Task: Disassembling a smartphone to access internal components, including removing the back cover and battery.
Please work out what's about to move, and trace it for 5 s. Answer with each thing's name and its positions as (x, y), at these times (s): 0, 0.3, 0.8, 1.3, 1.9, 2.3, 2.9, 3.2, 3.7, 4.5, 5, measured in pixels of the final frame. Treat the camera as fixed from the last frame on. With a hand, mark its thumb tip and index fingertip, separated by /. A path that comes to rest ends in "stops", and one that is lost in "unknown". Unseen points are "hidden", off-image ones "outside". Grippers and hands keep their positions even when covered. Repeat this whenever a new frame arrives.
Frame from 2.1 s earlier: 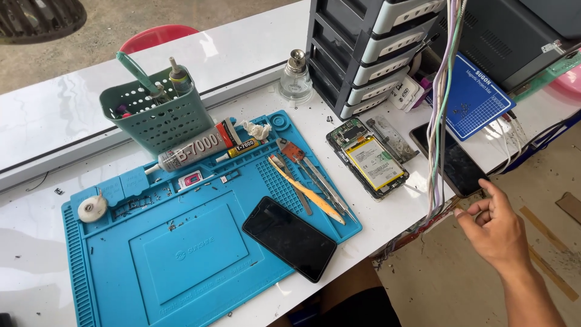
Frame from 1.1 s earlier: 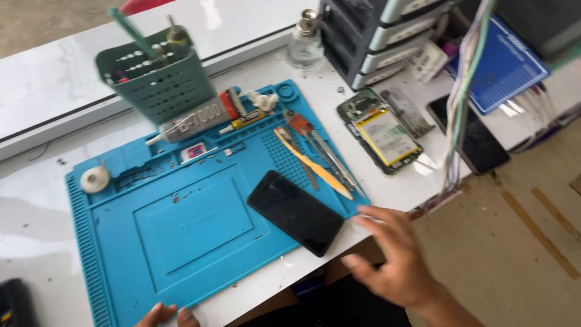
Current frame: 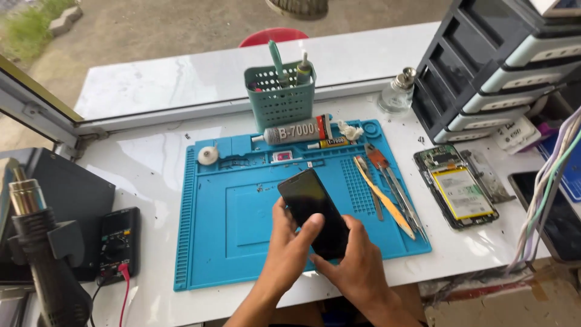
black smartphone with green sticker on its back: (314, 213) (307, 196) (309, 194) (312, 197) (321, 182) (352, 202) (346, 189) (347, 174) (326, 187) (306, 181) (296, 184)
left hand: (320, 217)/(302, 192) (317, 191)/(319, 156) (302, 182)/(322, 166) (305, 178)/(306, 173) (320, 190)/(314, 176) (347, 216)/(341, 191) (346, 218)/(329, 180) (330, 201)/(322, 170) (323, 192)/(330, 187) (316, 180)/(313, 184) (311, 187)/(309, 183)
right hand: (311, 256)/(342, 219) (303, 252)/(314, 213) (314, 225)/(325, 193) (310, 233)/(324, 202) (347, 222)/(344, 188) (355, 203)/(342, 185) (369, 212)/(356, 185) (352, 219)/(350, 194) (319, 239)/(322, 212) (378, 167)/(382, 159) (381, 163)/(378, 162)

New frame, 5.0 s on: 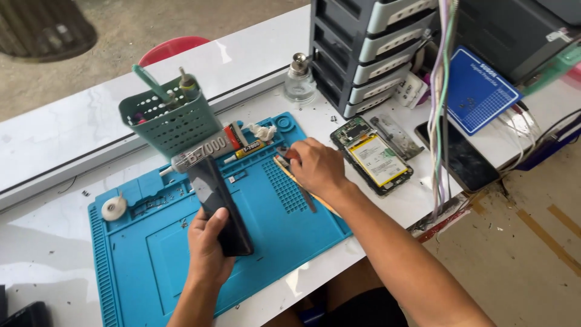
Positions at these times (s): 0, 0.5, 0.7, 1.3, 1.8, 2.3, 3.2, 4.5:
right hand: (294, 158)/(292, 158) (336, 179)/(336, 163) (385, 193)/(382, 180) (506, 141)/(476, 141) (472, 143)/(454, 139) (482, 150)/(463, 152) (502, 151)/(473, 144) (288, 156)/(292, 153)

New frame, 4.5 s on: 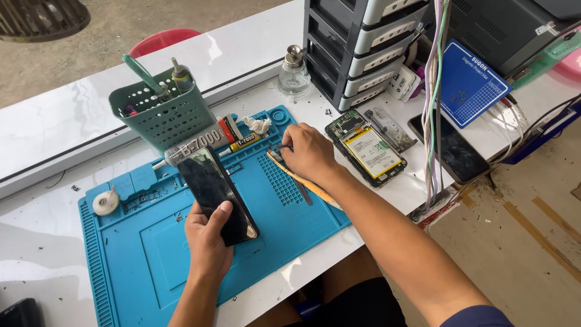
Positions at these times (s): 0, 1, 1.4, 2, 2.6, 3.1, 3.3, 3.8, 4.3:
black smartphone with green sticker on its back: (218, 195) (195, 194) (196, 193) (190, 199) (187, 201) (173, 202) (174, 202) (186, 199) (171, 200)
pry blade with red-orange grip: (281, 149) (250, 180) (259, 197) (252, 205) (251, 213) (248, 205) (249, 205) (245, 199) (277, 174)
left hand: (228, 205)/(223, 190) (212, 195)/(200, 191) (210, 193)/(200, 190) (200, 192)/(199, 198) (197, 194)/(195, 202) (197, 196)/(184, 203) (199, 197)/(186, 202) (206, 196)/(199, 201) (194, 195)/(189, 199)
right hand: (284, 149)/(288, 146) (246, 184)/(241, 179) (244, 185)/(241, 185) (242, 211)/(236, 206) (236, 223)/(229, 221) (233, 215)/(229, 213) (233, 214)/(230, 214) (234, 201)/(229, 203) (262, 179)/(258, 174)

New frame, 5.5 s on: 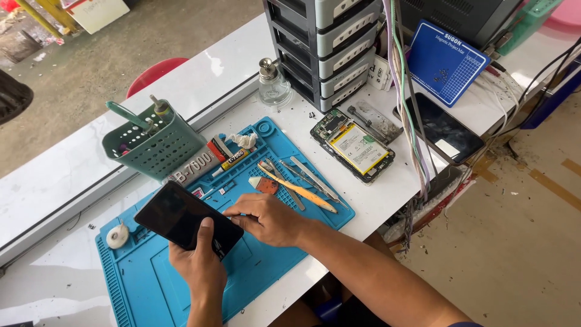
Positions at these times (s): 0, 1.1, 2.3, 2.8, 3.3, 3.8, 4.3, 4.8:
black smartphone with green sticker on its back: (189, 223) (194, 221) (183, 222) (174, 223) (167, 225) (138, 233) (144, 229) (151, 231)
small black SIM tray: hidden hidden (221, 217) (241, 189) (240, 193) (231, 200) (230, 200) (227, 203)
left hand: (207, 220)/(194, 214) (211, 217)/(200, 216) (197, 214)/(193, 215) (185, 215)/(182, 214) (176, 216)/(177, 216) (141, 219)/(152, 225) (151, 217)/(156, 221) (158, 218)/(165, 226)
right hand: (233, 221)/(222, 213) (243, 220)/(226, 209) (229, 218)/(217, 218) (244, 193)/(236, 187) (246, 189)/(245, 186) (236, 193)/(233, 191) (250, 194)/(246, 185) (231, 207)/(227, 202)

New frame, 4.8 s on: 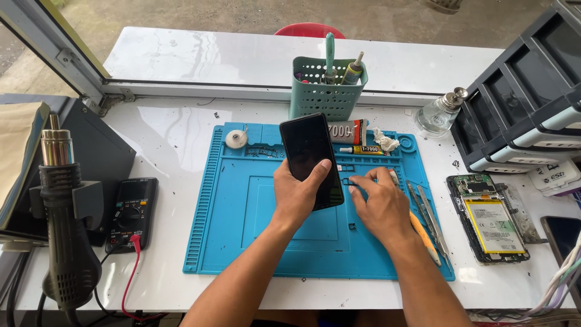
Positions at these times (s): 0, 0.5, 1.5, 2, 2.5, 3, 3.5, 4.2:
black smartphone with green sticker on its back: (311, 162) (314, 165) (316, 173) (315, 172) (314, 168) (320, 171) (337, 179) (344, 179)
left hand: (332, 157)/(320, 166) (327, 156)/(322, 170) (322, 155)/(325, 174) (323, 156)/(322, 173) (320, 161)/(320, 165) (327, 166)/(325, 169) (334, 178)/(328, 188) (319, 201)/(320, 165)
right hand: (355, 188)/(352, 181) (353, 182)/(350, 179) (345, 205)/(338, 200) (344, 203)/(338, 202) (343, 200)/(337, 177) (346, 198)/(343, 175) (355, 197)/(360, 161) (369, 184)/(367, 155)

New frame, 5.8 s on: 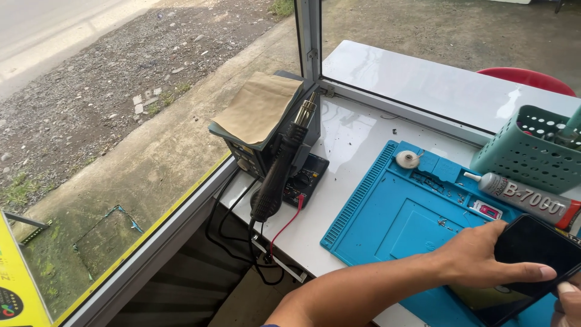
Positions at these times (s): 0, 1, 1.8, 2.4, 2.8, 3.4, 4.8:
black smartphone with green sticker on its back: (519, 270) (515, 272) (513, 278) (509, 280) (515, 279) (514, 280) (491, 221)
left hand: (543, 268)/(524, 248) (560, 271)/(526, 248) (574, 284)/(540, 262) (570, 289)/(535, 268) (567, 287)/(532, 261) (579, 305)/(542, 272) (487, 191)/(492, 206)
right hand: (561, 282)/(554, 290) (565, 277)/outside (571, 285)/(575, 258) outside/(573, 261) outside/(572, 255) outside/(575, 266) (505, 284)/(534, 239)

